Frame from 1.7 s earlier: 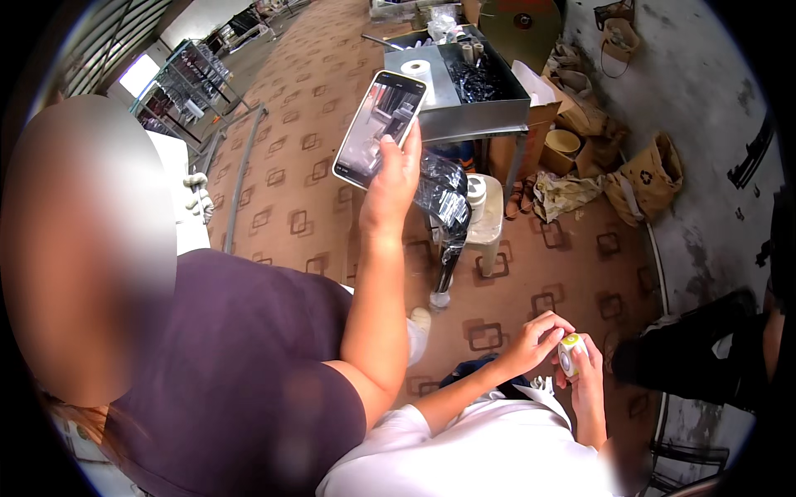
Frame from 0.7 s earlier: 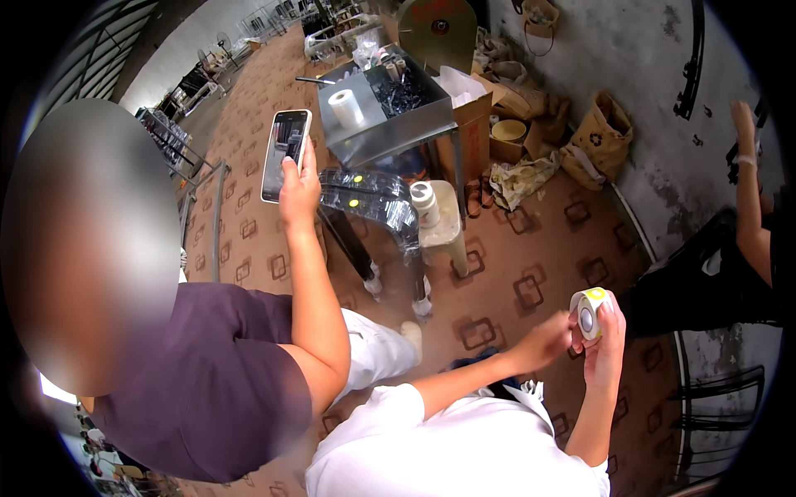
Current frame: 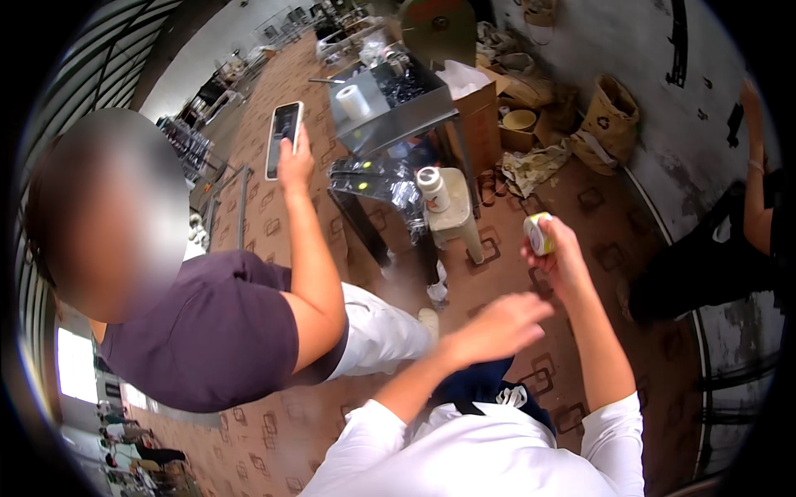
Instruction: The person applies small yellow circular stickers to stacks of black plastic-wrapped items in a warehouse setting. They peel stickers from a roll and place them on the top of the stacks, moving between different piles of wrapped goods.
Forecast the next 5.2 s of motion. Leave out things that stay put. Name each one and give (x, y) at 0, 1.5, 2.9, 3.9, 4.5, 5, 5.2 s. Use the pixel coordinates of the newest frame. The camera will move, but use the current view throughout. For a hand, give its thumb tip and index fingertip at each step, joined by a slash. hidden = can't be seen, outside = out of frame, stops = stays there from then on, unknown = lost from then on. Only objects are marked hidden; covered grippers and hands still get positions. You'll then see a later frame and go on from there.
roll of yellow stickers: (539, 234) (496, 288) (506, 287) (520, 285) (532, 290) (608, 298) (662, 275)
left hand: (536, 333)/(545, 313) (474, 296)/(481, 286) (491, 288)/(490, 284) (519, 282)/(518, 268) (527, 284)/(528, 274) (558, 338)/(563, 323) (579, 434)/(597, 431)
right hand: (541, 218)/(534, 224) (497, 270)/(487, 285) (504, 272)/(496, 285) (526, 270)/(514, 274) (534, 279)/(525, 282) (613, 292)/(602, 286) (677, 270)/(659, 257)

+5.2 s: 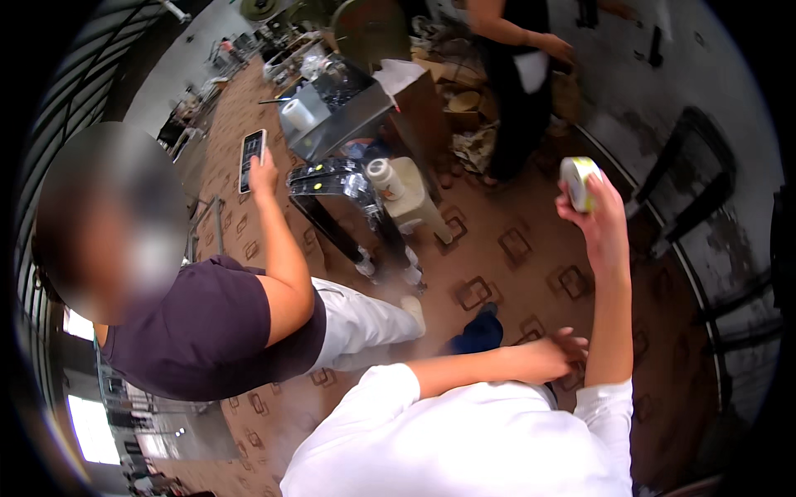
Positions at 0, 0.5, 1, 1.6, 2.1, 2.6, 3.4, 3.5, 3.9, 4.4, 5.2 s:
roll of yellow stickers: (580, 183) (586, 294) (476, 401) (462, 384) (512, 367) (527, 340) (514, 270) (513, 269) (520, 266) (512, 258) (554, 283)
left hand: (560, 370)/(579, 364) (557, 393)/(580, 393) (460, 391)/(477, 381) (451, 383)/(463, 366) (505, 364)/(513, 349) (522, 332)/(526, 321) (509, 260)/(518, 254) (508, 258)/(516, 254) (516, 253)/(525, 251) (507, 246)/(515, 244) (551, 277)/(559, 269)
right hand: (591, 172)/(573, 169) (596, 292)/(585, 282) (491, 393)/(483, 386) (468, 378)/(461, 374) (519, 361)/(510, 356) (532, 331)/(521, 329) (518, 262)/(507, 269) (515, 260)/(505, 268) (523, 257)/(514, 261) (514, 248)/(505, 252) (559, 270)/(549, 270)

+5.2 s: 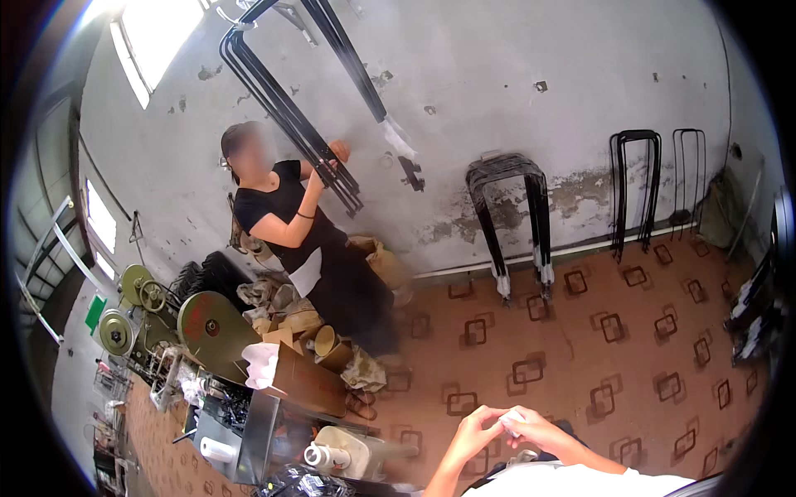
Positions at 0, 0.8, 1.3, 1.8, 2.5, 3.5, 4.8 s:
roll of yellow stickers: (511, 422) (576, 247) (539, 200) (546, 161) (525, 161) stops
left hand: (505, 422)/(504, 411) (568, 239)/(567, 242) (529, 200)/(530, 201) (499, 168)/(498, 168) (528, 163)/(520, 159) (512, 175)/(506, 175) (499, 162)/(499, 161)
right hand: (504, 417)/(499, 420) (570, 246)/(563, 249) (539, 200)/(532, 204) (545, 160)/(541, 165) (526, 153)/(521, 164) stops

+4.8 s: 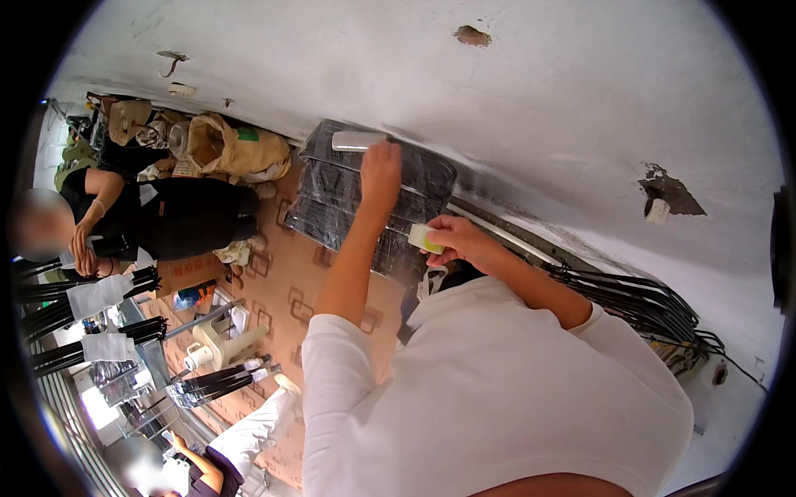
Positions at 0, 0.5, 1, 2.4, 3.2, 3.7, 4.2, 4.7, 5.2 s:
roll of yellow stickers: (425, 239) (445, 226) (382, 340) outside outside outside outside outside outside
left hand: (394, 160)/(395, 158) (430, 186)/(420, 160) (393, 342)/(361, 333) outside outside outside outside outside outside
right hand: (427, 233)/(424, 233) (449, 219)/(441, 225) (374, 327)/(375, 333) outside outside outside outside outside outside

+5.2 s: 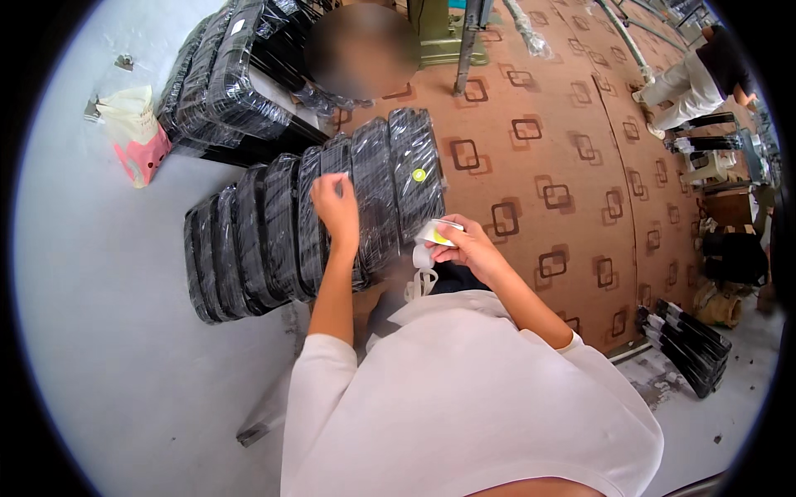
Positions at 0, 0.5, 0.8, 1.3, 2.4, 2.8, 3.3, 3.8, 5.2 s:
roll of yellow stickers: (439, 234) (425, 233) (376, 249) (357, 274) (354, 270) (341, 281) (330, 275) (337, 296) (305, 299)
left hand: (349, 182)/(350, 183) (412, 244)/(404, 220) (379, 262)/(371, 236) (342, 266)/(347, 258) (348, 278)/(348, 259) (337, 287)/(334, 267) (321, 284)/(317, 272) (307, 214)/(308, 211) (295, 299)/(296, 292)
right hand: (440, 223)/(435, 227) (428, 218)/(420, 225) (383, 245)/(377, 245) (352, 270)/(362, 264) (356, 269)/(354, 261) (339, 277)/(339, 266) (323, 277)/(341, 267) (331, 297)/(345, 291) (294, 296)/(304, 294)

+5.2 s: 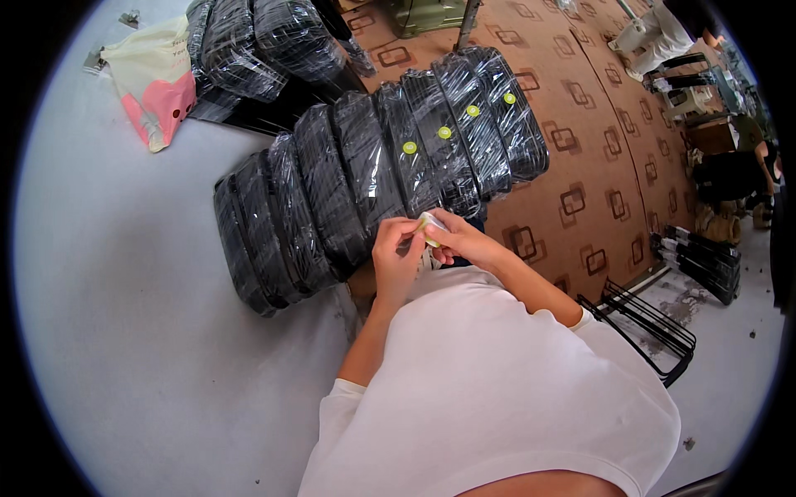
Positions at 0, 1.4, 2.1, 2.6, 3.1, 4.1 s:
roll of yellow stickers: (432, 229) (431, 215) (429, 214) (427, 211) (431, 207) (436, 212)
left hand: (419, 232)/(417, 224) (382, 200)/(374, 190) (425, 225)/(414, 196) (428, 212)/(422, 195) (425, 213)/(416, 188) (428, 214)/(420, 194)
right hand: (427, 224)/(420, 229) (433, 201)/(418, 211) (439, 211)/(410, 219) (433, 207)/(409, 215) (440, 207)/(416, 205) (442, 209)/(424, 212)

